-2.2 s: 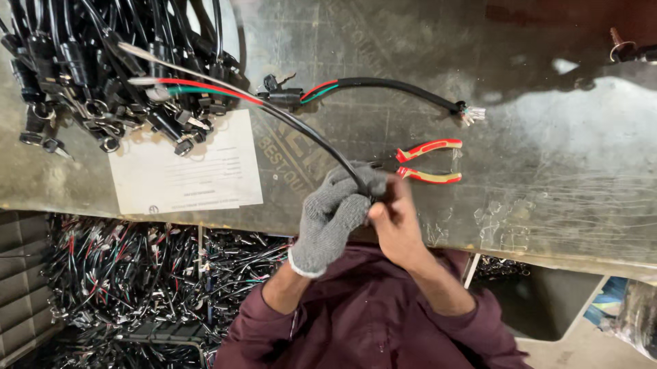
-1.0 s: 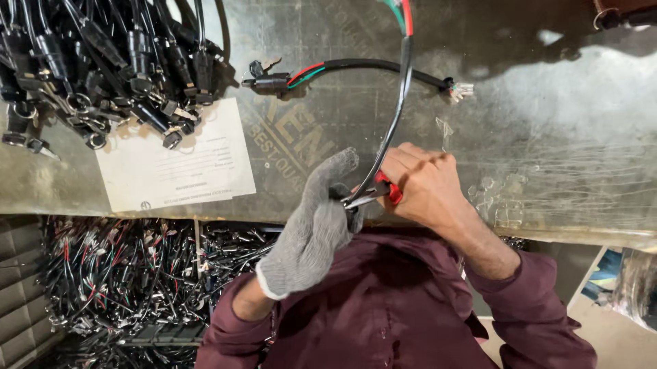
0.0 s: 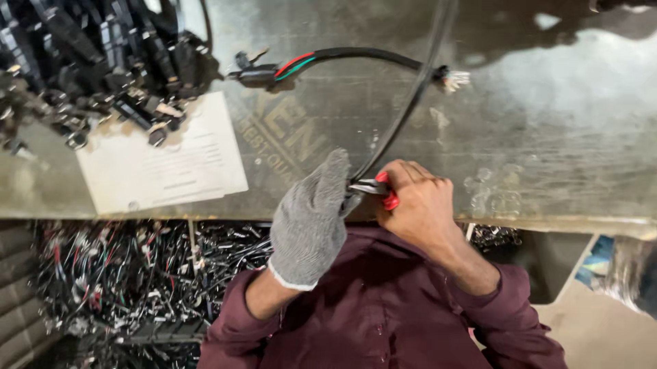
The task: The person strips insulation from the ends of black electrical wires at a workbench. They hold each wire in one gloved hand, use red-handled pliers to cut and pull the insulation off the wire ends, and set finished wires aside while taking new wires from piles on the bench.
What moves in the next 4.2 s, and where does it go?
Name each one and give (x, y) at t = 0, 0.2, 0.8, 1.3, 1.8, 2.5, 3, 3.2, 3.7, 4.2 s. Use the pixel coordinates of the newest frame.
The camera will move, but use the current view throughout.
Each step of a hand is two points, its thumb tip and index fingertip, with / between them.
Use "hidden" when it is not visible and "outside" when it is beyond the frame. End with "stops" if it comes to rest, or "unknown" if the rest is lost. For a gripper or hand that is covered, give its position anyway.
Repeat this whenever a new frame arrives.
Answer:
red and yellow pliers: (386, 190) (380, 190) (375, 183) (375, 190) (383, 194) (387, 147) stops
black cable with key switch: (410, 108) (406, 103) (402, 106) (404, 112) (422, 142) hidden hidden hidden hidden hidden
black cable with key switch: (351, 52) (351, 52) (351, 52) (351, 52) (351, 52) (349, 63) (427, 125) (310, 265) (324, 203) (407, 244)
left hand: (333, 206)/(336, 153) (338, 197)/(331, 154) (337, 202)/(325, 149) (349, 208)/(343, 148) (350, 227)/(364, 176) (262, 103)/(221, 51) (349, 194)/(352, 164) (351, 182)/(364, 169) (375, 245)/(388, 216) (377, 235)/(377, 216)
right hand: (382, 202)/(386, 180) (367, 198)/(380, 178) (362, 186)/(375, 171) (359, 195)/(367, 177) (331, 189)/(362, 171) (315, 64)/(302, 47) (332, 179)/(331, 183) (326, 281)/(314, 266) (396, 225)/(396, 186) outside/(605, 279)

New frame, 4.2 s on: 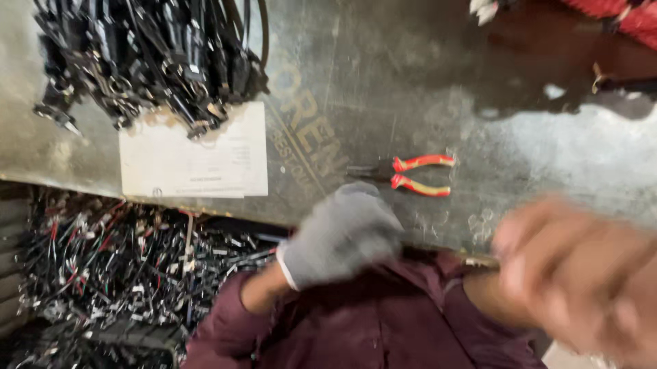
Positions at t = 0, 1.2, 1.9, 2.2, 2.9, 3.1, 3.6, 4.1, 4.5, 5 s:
red and yellow pliers: (407, 174) (407, 174) (407, 174) (407, 174) (407, 174) (407, 174) (407, 174) (407, 174) (404, 174) (407, 192)
black cable with key switch: (421, 256) (294, 172) (306, 149) (327, 130) (332, 128) (302, 148) (287, 227) (355, 105) (353, 107) (432, 160)
left hand: (390, 249)/(392, 232) (359, 213)/(357, 186) (356, 197)/(356, 167) (363, 191)/(358, 160) (370, 207)/(360, 175) (374, 214)/(374, 185) (361, 246)/(369, 226) (371, 189)/(374, 162) (344, 183)/(351, 169) (337, 211)/(347, 195)
right hand: (654, 305)/(594, 297) (368, 214)/(374, 190) (368, 197)/(359, 187) (377, 188)/(376, 169) (376, 197)/(370, 190) (370, 207)/(360, 208) (369, 241)/(345, 210) (383, 183)/(390, 171) (392, 187)/(417, 157) (398, 194)/(393, 177)

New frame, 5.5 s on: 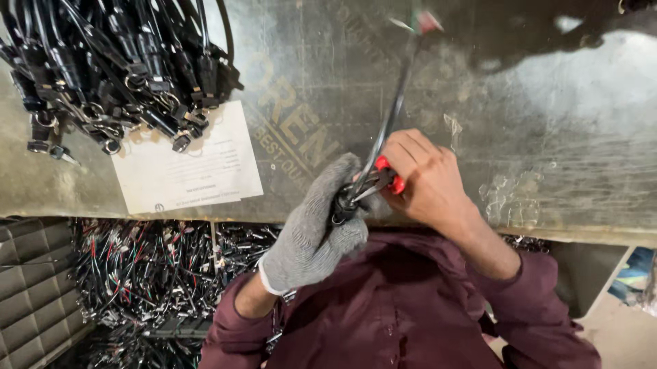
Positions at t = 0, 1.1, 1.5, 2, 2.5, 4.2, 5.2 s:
red and yellow pliers: (387, 177) (396, 198) (399, 199) (392, 204) (388, 196) (400, 142) (400, 142)
black cable with key switch: (390, 118) (395, 116) (419, 120) (425, 124) (427, 179) hidden hidden
left hand: (358, 230)/(343, 167) (366, 225)/(348, 176) (357, 209)/(348, 172) (358, 216)/(348, 164) (343, 237)/(349, 184) (337, 25)/outside outside
right hand: (378, 183)/(382, 161) (381, 199)/(394, 184) (390, 202)/(403, 186) (376, 203)/(389, 190) (365, 200)/(379, 179) unknown

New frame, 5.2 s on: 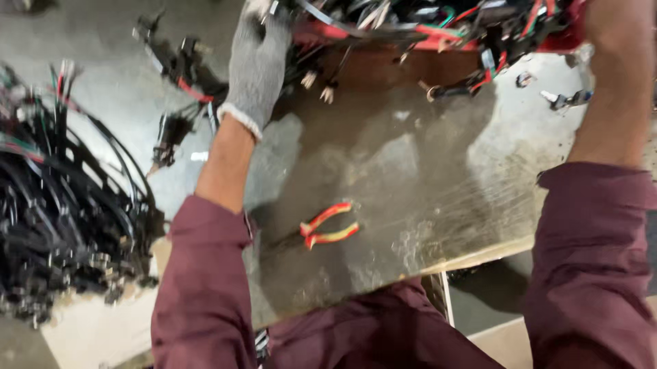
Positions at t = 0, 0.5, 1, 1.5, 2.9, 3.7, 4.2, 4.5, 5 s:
red plastic basket of cables: (436, 18) (479, 36) (548, 69) (550, 65) (406, 193) stops
black cable with key switch: hidden hidden hidden hidden (273, 97) (305, 255) (304, 319) (284, 326) outside
black cable with key switch: (216, 100) (216, 100) (216, 100) (216, 100) (270, 121) (244, 153) stops
left hand: (280, 0)/(285, 4) outside unknown

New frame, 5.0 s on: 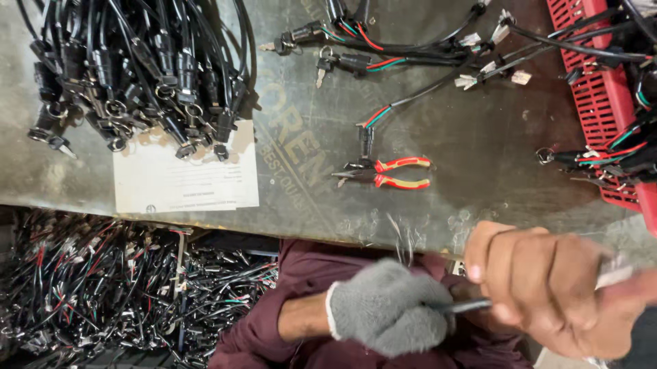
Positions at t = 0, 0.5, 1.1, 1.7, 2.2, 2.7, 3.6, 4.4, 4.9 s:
red and yellow pliers: (388, 173) (388, 173) (388, 173) (388, 173) (388, 173) (388, 173) (408, 208) (395, 210) (404, 216)
black cable with key switch: (462, 305) (369, 146) (287, 195) (287, 187) (314, 157) (346, 129) (417, 135) (421, 136) (430, 148)
left hand: (435, 321)/(440, 304) (365, 219)/(384, 212) (371, 216)/(350, 167) (369, 210)/(365, 175) (372, 224)/(381, 200) (371, 214)/(377, 203) (359, 200)/(372, 194) (375, 230)/(369, 180) (366, 224)/(367, 186)
right hand: (602, 254)/(508, 278) (405, 172)/(371, 168) (381, 212)/(379, 192) (378, 212)/(381, 191) (375, 215)/(367, 206) (369, 224)/(360, 204) (387, 204)/(390, 195) (386, 214)/(387, 192) (393, 219)/(406, 209)

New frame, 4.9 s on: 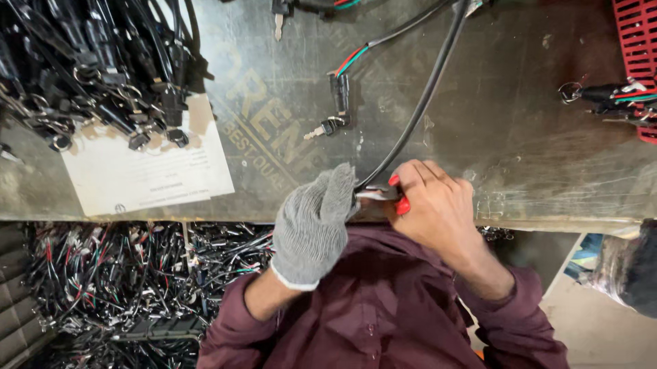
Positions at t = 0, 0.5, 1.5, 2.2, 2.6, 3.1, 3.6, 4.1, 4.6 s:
red and yellow pliers: (395, 194) (390, 192) (434, 125) stops
black cable with key switch: (421, 108) (436, 132) hidden hidden hidden hidden hidden hidden hidden
black cable with key switch: (394, 32) (394, 32) (394, 92) (389, 164) (328, 231) (430, 292) (364, 100) (278, 176) (297, 133)
left hand: (352, 206)/(345, 167) (361, 230)/(371, 179) (346, 154)/(345, 127) (354, 188)/(368, 166) (312, 202)/(309, 167) (416, 314)/(422, 309) (339, 186)/(366, 164) (356, 188)/(334, 146) (367, 185)/(357, 160)
right hand: (385, 193)/(398, 182) (354, 189)/(380, 176) (385, 124)/(369, 115) (381, 190)/(353, 200) (349, 246)/(354, 231) (631, 322)/(497, 334) (424, 145)/(395, 119) (372, 186)/(371, 155) (380, 178)/(371, 163)

